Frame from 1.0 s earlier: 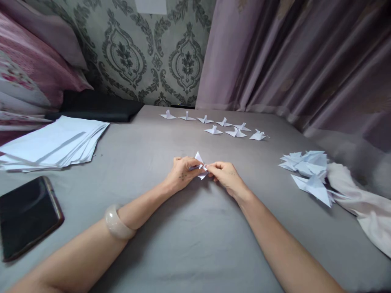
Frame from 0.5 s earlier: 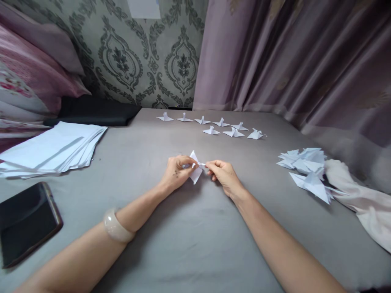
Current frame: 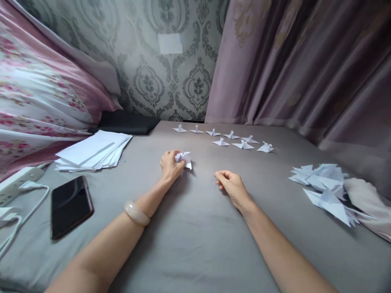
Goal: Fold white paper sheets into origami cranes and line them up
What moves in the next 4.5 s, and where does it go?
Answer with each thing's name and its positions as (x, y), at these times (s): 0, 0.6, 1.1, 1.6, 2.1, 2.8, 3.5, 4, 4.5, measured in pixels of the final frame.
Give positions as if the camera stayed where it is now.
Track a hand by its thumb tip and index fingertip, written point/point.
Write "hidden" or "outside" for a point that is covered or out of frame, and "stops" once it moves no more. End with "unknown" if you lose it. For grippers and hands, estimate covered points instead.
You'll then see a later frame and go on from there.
white origami crane: (184, 160) (188, 155) (200, 139) (202, 138) (202, 138) (202, 137) (198, 138) stops
creased white paper sheet: (90, 150) (90, 150) (90, 150) (90, 150) (90, 150) (90, 150) (90, 150) (90, 150) (96, 131)
left hand: (183, 162)/(181, 154) (185, 156)/(184, 160) (198, 140)/(197, 142) (201, 140)/(198, 141) (202, 139)/(197, 138) (200, 140)/(197, 142) (151, 130)/(152, 134) (97, 149)/(89, 144) (105, 136)/(108, 135)

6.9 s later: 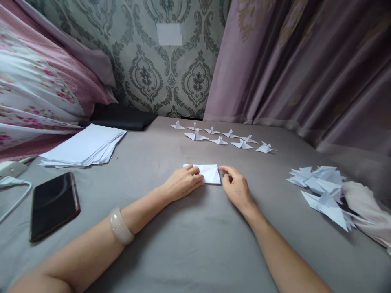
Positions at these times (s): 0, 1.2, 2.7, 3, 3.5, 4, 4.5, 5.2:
creased white paper sheet: (206, 173) (205, 173) (205, 172) (204, 171) (208, 163) (209, 164) (204, 164) (206, 173)
left hand: (203, 182)/(203, 181) (196, 176)/(194, 180) (197, 180)/(198, 178) (196, 176)/(196, 170) (196, 169)/(196, 168) (197, 172)/(197, 170) (197, 170)/(194, 169) (195, 165)/(202, 166)
right hand: (227, 175)/(218, 168) (211, 178)/(212, 184) (222, 184)/(215, 175) (217, 183)/(212, 176) (226, 175)/(221, 167) (224, 177)/(219, 169) (215, 177)/(214, 174) (219, 171)/(218, 167)

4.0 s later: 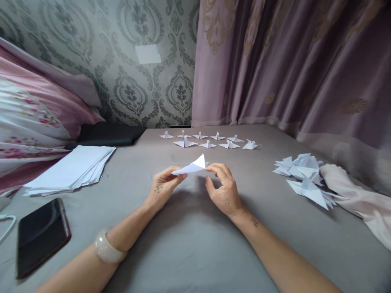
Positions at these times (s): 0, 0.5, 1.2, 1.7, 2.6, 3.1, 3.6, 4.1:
creased white paper sheet: (193, 167) (189, 168) (193, 176) (194, 171) (193, 174) (190, 178) (190, 176) (190, 171)
left hand: (186, 176)/(186, 174) (186, 175)/(183, 175) (182, 170)/(190, 170) (182, 172)/(184, 167) (182, 168)/(188, 164) (184, 169)/(191, 171) (183, 170)/(190, 169) (179, 164)/(186, 162)
right hand: (211, 178)/(205, 171) (203, 179)/(202, 177) (204, 173)/(204, 169) (212, 174)/(215, 164) (208, 169)/(202, 167) (205, 171)/(201, 171) (203, 173)/(199, 169) (204, 177)/(206, 167)

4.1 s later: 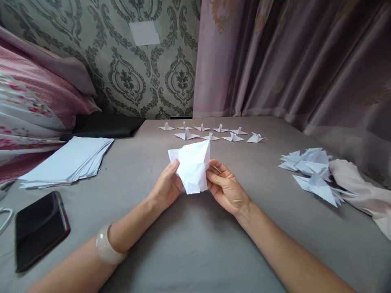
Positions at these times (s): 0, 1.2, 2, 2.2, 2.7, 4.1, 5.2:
creased white paper sheet: (192, 166) (202, 168) (200, 168) (200, 167) (200, 168) (200, 173) (200, 177)
left hand: (180, 158)/(188, 156) (182, 161)/(193, 162) (186, 167)/(188, 161) (189, 169)/(188, 160) (187, 169)/(188, 165) (192, 174)/(193, 176) (188, 169)/(188, 171)
right hand: (208, 173)/(210, 162) (214, 164)/(218, 167) (211, 166)/(211, 163) (209, 169)/(210, 161) (213, 169)/(211, 164) (209, 170)/(206, 169) (220, 173)/(211, 172)

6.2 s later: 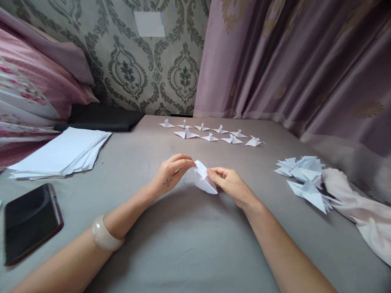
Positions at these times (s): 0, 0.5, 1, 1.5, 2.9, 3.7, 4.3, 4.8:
creased white paper sheet: (205, 177) (201, 169) (204, 168) (202, 168) (201, 171) (201, 183) stops
left hand: (191, 165)/(197, 167) (188, 159)/(186, 161) (195, 166)/(194, 167) (196, 167)/(194, 167) (193, 171)/(193, 170) (197, 175)/(194, 177) stops
right hand: (207, 171)/(203, 173) (216, 164)/(213, 167) (216, 163)/(216, 163) (210, 167)/(210, 166) (210, 170)/(209, 168) (206, 171)/(205, 170) (202, 177)/(201, 180) (203, 176)/(202, 181)

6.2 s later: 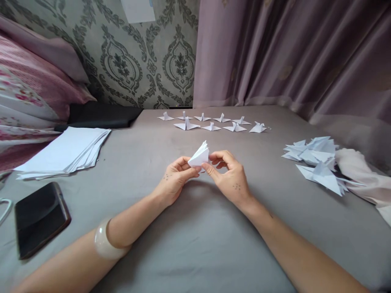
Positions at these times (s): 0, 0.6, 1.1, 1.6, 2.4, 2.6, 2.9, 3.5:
creased white paper sheet: (200, 156) (201, 157) (201, 158) (200, 161) (202, 171) (201, 172) (200, 171) (200, 159)
left hand: (201, 169)/(196, 166) (198, 169)/(199, 163) (197, 166)/(200, 163) (200, 168)/(200, 167) (199, 170)/(199, 165) (199, 170)/(197, 159) (206, 176)/(202, 164) (197, 162)/(205, 167)
right hand: (206, 163)/(210, 160) (208, 165)/(206, 162) (205, 171)/(204, 165) (205, 167)/(204, 166) (205, 166)/(206, 167) (202, 169)/(205, 158) (205, 167)/(206, 169) (213, 155)/(212, 152)

